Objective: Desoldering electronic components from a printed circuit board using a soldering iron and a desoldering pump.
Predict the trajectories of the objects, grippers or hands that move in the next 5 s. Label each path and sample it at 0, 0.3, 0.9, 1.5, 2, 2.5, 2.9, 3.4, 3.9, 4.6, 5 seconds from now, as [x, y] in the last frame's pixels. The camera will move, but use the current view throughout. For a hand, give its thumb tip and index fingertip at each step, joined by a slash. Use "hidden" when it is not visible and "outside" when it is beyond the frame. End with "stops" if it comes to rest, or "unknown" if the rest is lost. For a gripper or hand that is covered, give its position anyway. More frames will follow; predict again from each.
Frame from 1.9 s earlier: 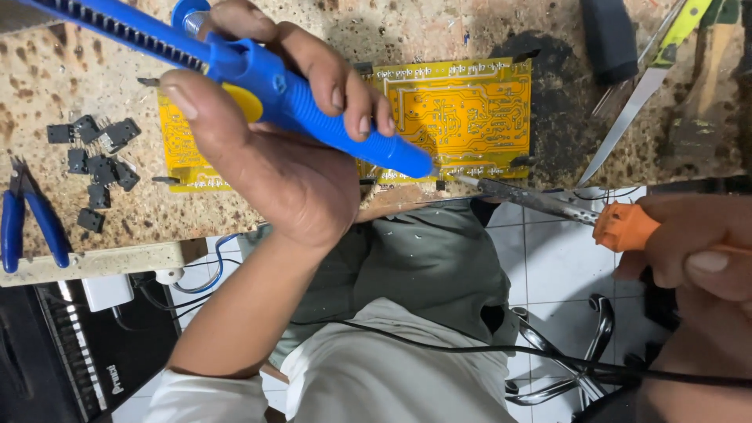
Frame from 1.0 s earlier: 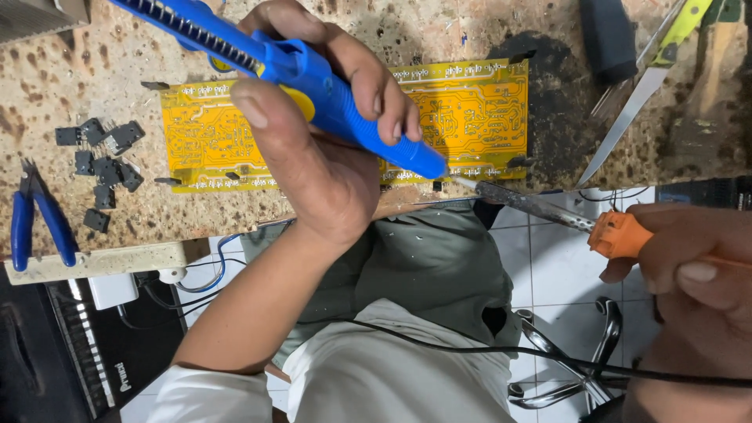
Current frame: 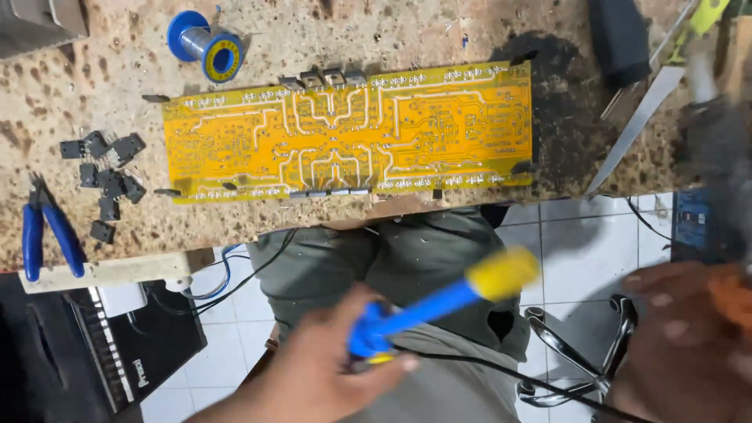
blue and yellow desoldering pump: [376, 331] [418, 352] [429, 377] [384, 308] [370, 274] [375, 253] [372, 251] [368, 259] [369, 252] [370, 251] [350, 265]
orange-handled soldering iron: [731, 294] [573, 323] [448, 372] [553, 319] [550, 317] [550, 320] [562, 306] [596, 335] [573, 309] [582, 308] [576, 312]
left hand: [409, 369]/[384, 328] [424, 382]/[412, 329] [434, 364]/[427, 377] [407, 316]/[398, 294] [399, 274]/[379, 204] [407, 245]/[381, 185] [405, 243]/[380, 184] [402, 245]/[381, 185] [402, 246]/[380, 187] [402, 245]/[381, 185] [393, 255]/[376, 212]
right hand: [744, 363]/[678, 335] [573, 367]/[537, 307] outside/[442, 414] [570, 367]/[539, 335] [560, 366]/[537, 340] [546, 359]/[542, 348] [599, 355]/[563, 352] [631, 371]/[593, 358] [614, 359]/[574, 345] [600, 372]/[577, 351] [596, 369]/[584, 366]

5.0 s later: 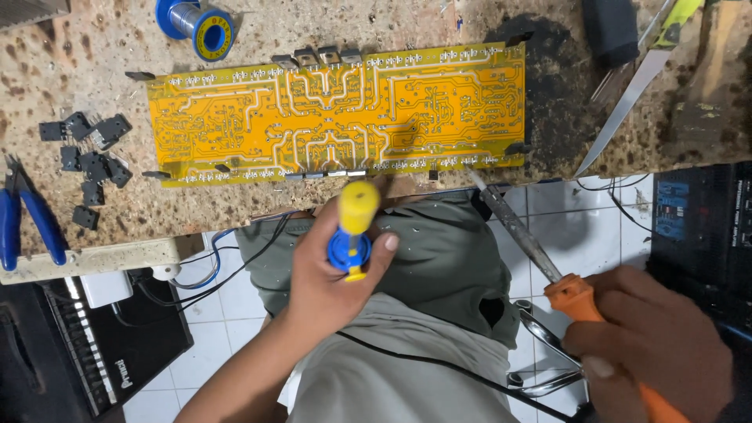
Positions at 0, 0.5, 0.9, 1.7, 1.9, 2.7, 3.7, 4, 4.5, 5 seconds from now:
blue and yellow desoldering pump: [349, 247] [134, 284] [218, 122] [355, 26] [370, 41] [421, 355] [420, 313] [391, 275] [385, 237] [380, 231]
orange-handled soldering iron: [569, 294] [595, 275] [585, 288] [586, 290] [580, 285] [581, 305] [578, 319] [557, 311] [548, 300] [548, 296]
left hand: [392, 236]/[375, 194] [65, 406]/[122, 182] [123, 131]/[253, 36] [296, 66]/[402, 42] [340, 104]/[371, 2] [409, 378]/[414, 326] [417, 337]/[434, 293] [416, 282]/[414, 227] [412, 228]/[394, 166] [406, 222]/[395, 164]
right hand: [588, 347]/[576, 346] [618, 331]/[611, 340] [605, 355]/[596, 361] [609, 342]/[604, 362] [602, 343]/[593, 355] [651, 411]/[599, 366] [596, 339]/[559, 317] [566, 324]/[549, 310] [555, 343]/[547, 308] [564, 342]/[541, 310]

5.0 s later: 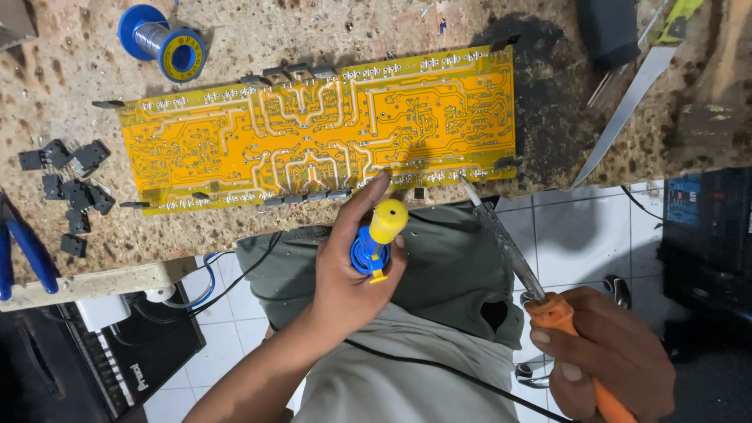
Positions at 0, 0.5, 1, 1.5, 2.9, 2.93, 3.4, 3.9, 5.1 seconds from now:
blue and yellow desoldering pump: [370, 251] [369, 250] [372, 248] [358, 262] [307, 91] [312, 99] [319, 135] [402, 362] [427, 352]
orange-handled soldering iron: [549, 313] [532, 319] [568, 295] [564, 312] [559, 317] [559, 316] [550, 311] [709, 327] [494, 357]
left hand: [398, 240]/[382, 181] [396, 239]/[382, 182] [398, 242]/[385, 182] [393, 244]/[379, 199] [243, 160]/[374, 92] [252, 178]/[355, 67] [307, 217]/[342, 82] [405, 391]/[424, 337] [411, 359]/[410, 349]
right hand: [566, 362]/[542, 328] [530, 367]/[510, 332] [603, 342]/[578, 338] [597, 349]/[559, 341] [584, 360]/[550, 350] [581, 361]/[550, 349] [572, 369]/[541, 343] [676, 365]/[614, 320] outside/[497, 393]

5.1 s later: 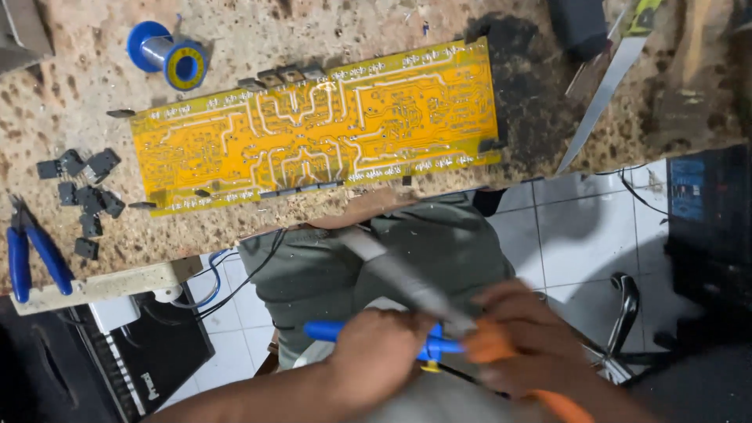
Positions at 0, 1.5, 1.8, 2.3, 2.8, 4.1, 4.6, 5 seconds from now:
blue and yellow desoldering pump: [425, 343] [333, 263] [126, 246] [281, 83] [308, 89] [447, 380] [265, 344] [173, 300]
orange-handled soldering iron: [488, 341] [560, 299] [567, 296] [565, 293] [558, 293] [469, 366] [579, 318] [464, 305]
left hand: [411, 354]/[411, 344] [371, 254]/[365, 210] [94, 290]/[116, 195] [206, 172]/[294, 33] [291, 136]/[329, 68] [440, 368]/[438, 359] [301, 321]/[308, 324] [156, 278]/[188, 270]
right hand: [520, 404]/[490, 376] [573, 342]/[551, 328] [579, 342]/[560, 330] [591, 331]/[562, 322] [579, 332]/[555, 327] outside/[472, 420] [565, 355]/[550, 325] [442, 342]/[447, 317]

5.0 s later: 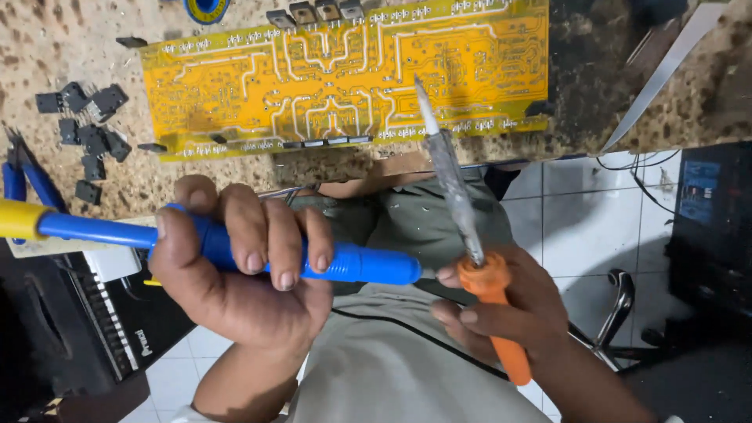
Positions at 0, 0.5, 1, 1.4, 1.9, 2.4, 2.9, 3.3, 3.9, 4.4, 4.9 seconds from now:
blue and yellow desoldering pump: [188, 241] [225, 235] [182, 312] [427, 265] [438, 233] [437, 232] [438, 231] [412, 231] [402, 237] [371, 256] [154, 184]
orange-handled soldering iron: [483, 275] [493, 291] [574, 314] [553, 283] [566, 273] [571, 277] [586, 262] [595, 284] [587, 271] [587, 274] [580, 275]
left hand: [169, 216]/[205, 210] [193, 211]/[226, 214] [224, 302]/[232, 281] [465, 235]/[477, 199] [455, 204]/[473, 168] [447, 205]/[469, 172] [453, 205]/[471, 171] [449, 208]/[450, 181] [434, 212]/[438, 188] [414, 231]/[406, 211] [94, 311]/[141, 129]
right hand: [457, 312]/[464, 286] [485, 334]/[457, 295] [538, 354]/[543, 336] [557, 337]/[539, 318] [556, 298]/[566, 316] [583, 326]/[563, 313] [607, 307]/[577, 303] [608, 325]/[587, 310] [609, 313]/[590, 317] [613, 322]/[586, 316] [581, 323]/[570, 326]

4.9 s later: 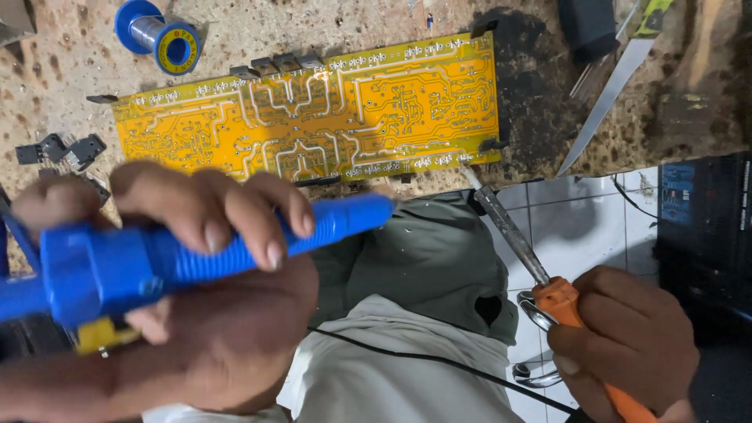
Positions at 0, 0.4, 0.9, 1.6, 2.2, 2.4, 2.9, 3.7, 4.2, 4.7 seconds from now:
blue and yellow desoldering pump: [106, 273] [229, 117] [319, 87] [309, 372] [457, 385] [472, 388] [502, 400] [454, 374] hidden [342, 34]
orange-handled soldering iron: [555, 297] [560, 294] [562, 292] [679, 314] [601, 363] [605, 378] [588, 382] outside [643, 181] [743, 322]
left hand: [42, 407]/[95, 218] [132, 199]/[218, 51] [262, 201]/[332, 36] [387, 375]/[349, 333] [433, 376]/[448, 372] [445, 376]/[459, 376] [485, 368]/[487, 371] [440, 327]/[474, 328] unknown
right hand: [558, 346]/[549, 349] [570, 339]/[553, 344] [572, 338]/[557, 344] [662, 345]/[646, 306] [624, 416]/[587, 376] outside/[590, 384] outside/[575, 420] [751, 422]/[716, 365] [590, 251]/[594, 212] [604, 357]/[687, 397]

